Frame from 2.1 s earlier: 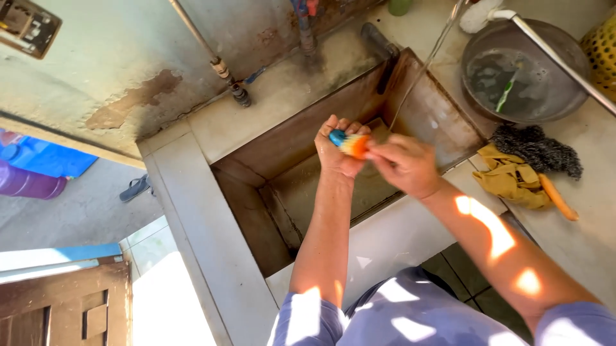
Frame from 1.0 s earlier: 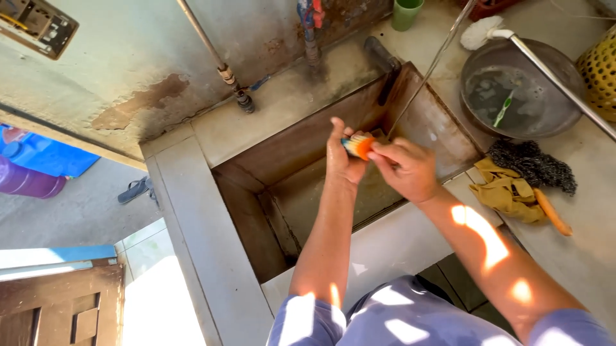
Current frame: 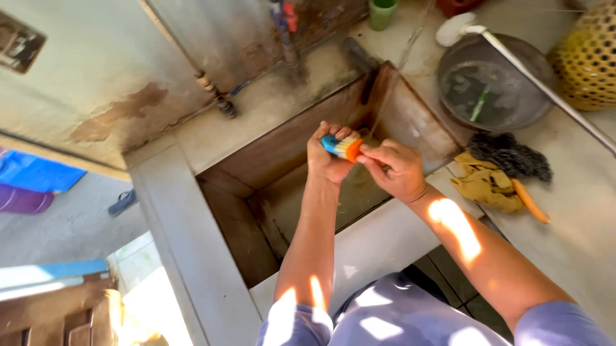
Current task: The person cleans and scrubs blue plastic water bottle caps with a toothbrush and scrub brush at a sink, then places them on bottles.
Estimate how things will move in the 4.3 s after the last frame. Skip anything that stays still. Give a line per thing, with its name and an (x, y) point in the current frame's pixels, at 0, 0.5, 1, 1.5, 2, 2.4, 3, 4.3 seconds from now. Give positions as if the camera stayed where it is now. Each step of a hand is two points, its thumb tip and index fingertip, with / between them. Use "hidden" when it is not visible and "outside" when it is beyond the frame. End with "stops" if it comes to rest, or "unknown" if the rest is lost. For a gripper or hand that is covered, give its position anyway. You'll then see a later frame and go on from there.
blue plastic bottle cap: (330, 144) (424, 141) (383, 156) (327, 167) (362, 144) (401, 141) (414, 120) hidden
orange scrub brush: (359, 151) (483, 99) (463, 109) (352, 175) (389, 164) (430, 130) (433, 128) (442, 107)
left hand: (324, 121)/(328, 133) (419, 113)/(426, 130) (354, 139)/(387, 132) (310, 148)/(340, 132) (352, 121)/(384, 113) (391, 110)/(420, 102) (411, 98)/(444, 95) (398, 102)/(406, 111)
right hand: (360, 156)/(364, 149) (480, 102)/(485, 96) (461, 117)/(461, 109) (352, 175)/(350, 162) (396, 163)/(393, 150) (437, 137)/(437, 127) (441, 132)/(442, 122) (441, 115)/(445, 105)

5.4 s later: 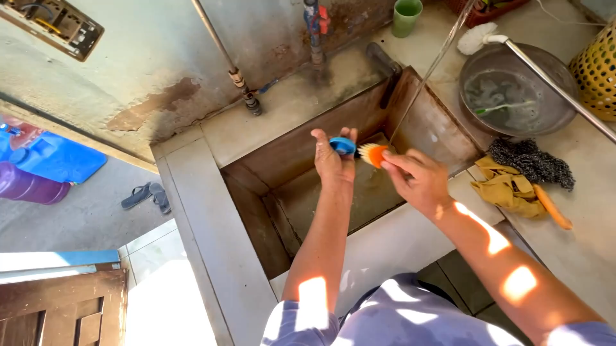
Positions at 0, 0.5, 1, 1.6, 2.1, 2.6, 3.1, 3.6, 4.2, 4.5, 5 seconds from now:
blue plastic bottle cap: (343, 146) (332, 136) (329, 150) (347, 149) (376, 145) (490, 98) (470, 110) (448, 124) (309, 173) (267, 182) (268, 171)
orange scrub brush: (384, 159) (355, 161) (354, 165) (371, 158) (417, 146) (540, 86) (529, 91) (498, 99) stops
white and green toothbrush: (503, 107) (503, 107) (503, 107) (503, 107) (503, 107) (503, 107) (487, 113) (473, 118) (327, 170) (281, 190) (272, 169)
left hand: (316, 129)/(329, 132) (318, 128)/(332, 128) (313, 136)/(325, 140) (339, 140)/(350, 141) (367, 136)/(377, 134) (495, 92)/(492, 92) (516, 118)/(498, 109) (445, 92)/(452, 111) (276, 155)/(312, 159) (237, 170)/(270, 168) (237, 159)/(265, 157)
right hand: (383, 160)/(382, 151) (353, 165)/(355, 155) (352, 166)/(353, 156) (375, 165)/(372, 156) (414, 152)/(415, 143) (534, 96)/(533, 87) (520, 95)/(512, 104) (476, 126)/(472, 122) (340, 171)/(324, 166) (299, 190)/(281, 187) (275, 169)/(261, 166)

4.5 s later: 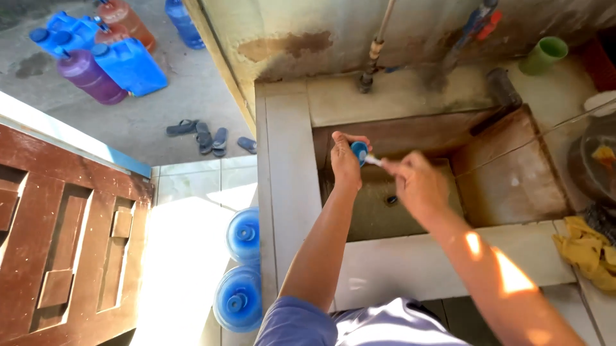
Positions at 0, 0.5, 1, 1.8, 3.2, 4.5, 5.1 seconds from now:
blue plastic bottle cap: (359, 153) (366, 142) (386, 133) (392, 147) (414, 174) (486, 172) (507, 171)
white and green toothbrush: (385, 164) (402, 139) (390, 166) (400, 177) (451, 162) (518, 175) (517, 195)
left hand: (338, 129)/(366, 141) (343, 119)/(367, 129) (363, 108)/(386, 119) (379, 113)/(401, 140) (437, 139)/(432, 185) (509, 148)/(488, 184) (509, 137)/(532, 152)
right hand: (398, 172)/(383, 162) (394, 140)/(382, 132) (391, 167)/(390, 168) (399, 178)/(399, 183) (460, 161)/(456, 158) (526, 182)/(530, 180) (515, 193)/(519, 208)

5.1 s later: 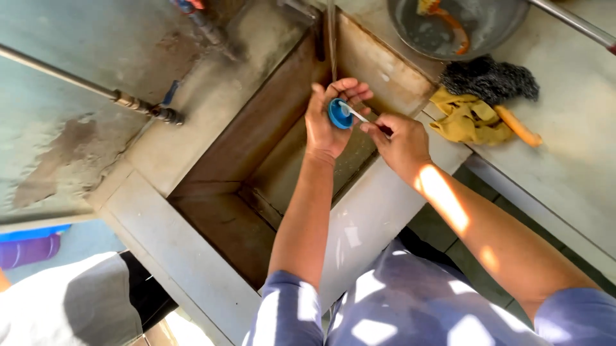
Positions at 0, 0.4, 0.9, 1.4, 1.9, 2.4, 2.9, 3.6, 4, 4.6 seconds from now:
blue plastic bottle cap: (341, 113) (349, 114) (339, 108) (322, 110) (323, 110) (315, 114) (322, 118) (321, 109) (330, 96) hidden
white and green toothbrush: (370, 123) (367, 133) (360, 132) (367, 123) (354, 138) (361, 118) (343, 148) (361, 109) (365, 109) (386, 77)
left hand: (316, 82)/(346, 78) (331, 92)/(345, 85) (319, 89)/(328, 71) (301, 89)/(331, 95) (302, 93)/(313, 84) (277, 92)/(319, 88) (281, 90)/(330, 96) (288, 79)/(330, 86) (303, 66)/(338, 79) (342, 54)/(341, 63)
right hand: (363, 126)/(379, 133) (362, 136)/(377, 142) (353, 135)/(363, 134) (369, 130)/(365, 116) (357, 143)/(356, 140) (365, 127)/(365, 122) (345, 155)/(339, 164) (365, 115)/(370, 113) (379, 113)/(375, 109) (387, 80)/(388, 81)

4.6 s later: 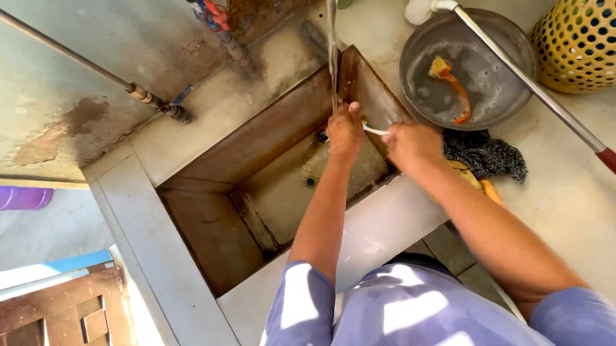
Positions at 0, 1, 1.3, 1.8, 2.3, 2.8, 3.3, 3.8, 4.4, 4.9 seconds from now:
blue plastic bottle cap: hidden (381, 114) (376, 121) (359, 147) (380, 129) (402, 119) (391, 113) (379, 108) (374, 133) (366, 115)
white and green toothbrush: (389, 134) (418, 120) (384, 152) (397, 141) (452, 104) (432, 101) (429, 93) (396, 134) (401, 125) (406, 151)
left hand: (354, 100)/(352, 106) (352, 86)/(384, 98) (340, 98)/(375, 106) (338, 113)/(363, 132) (361, 108)/(384, 117) (373, 85)/(414, 107) (370, 79)/(393, 102) (352, 82)/(384, 94) (347, 94)/(378, 120) (335, 93)/(367, 101)
right hand: (389, 137)/(391, 138) (426, 124)/(422, 120) (389, 155)/(381, 168) (402, 149)/(407, 144) (458, 112)/(453, 109) (445, 98)/(446, 91) (435, 98)/(442, 93) (398, 144)/(400, 140) (403, 132)/(410, 125) (404, 157)/(410, 156)

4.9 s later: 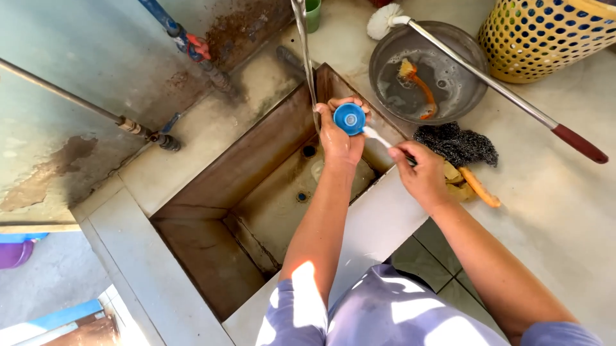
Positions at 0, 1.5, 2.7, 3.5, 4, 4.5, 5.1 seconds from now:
blue plastic bottle cap: (349, 119) (350, 127) (350, 128) (304, 135) (310, 135) (317, 135) (335, 125)
white and green toothbrush: (391, 147) (387, 136) (365, 155) (427, 76) stops
left hand: (317, 103)/(348, 106) (329, 106)/(353, 111) (337, 103)/(357, 114) (301, 137)/(295, 123) (307, 137)/(306, 128) (302, 122)/(311, 120) (327, 106)/(346, 113)
right hand: (391, 151)/(395, 150) (395, 140)/(403, 141) (374, 153)/(376, 164) (304, 112)/(299, 124) (304, 119)/(302, 120) (318, 115)/(308, 120) (337, 146)/(333, 116)

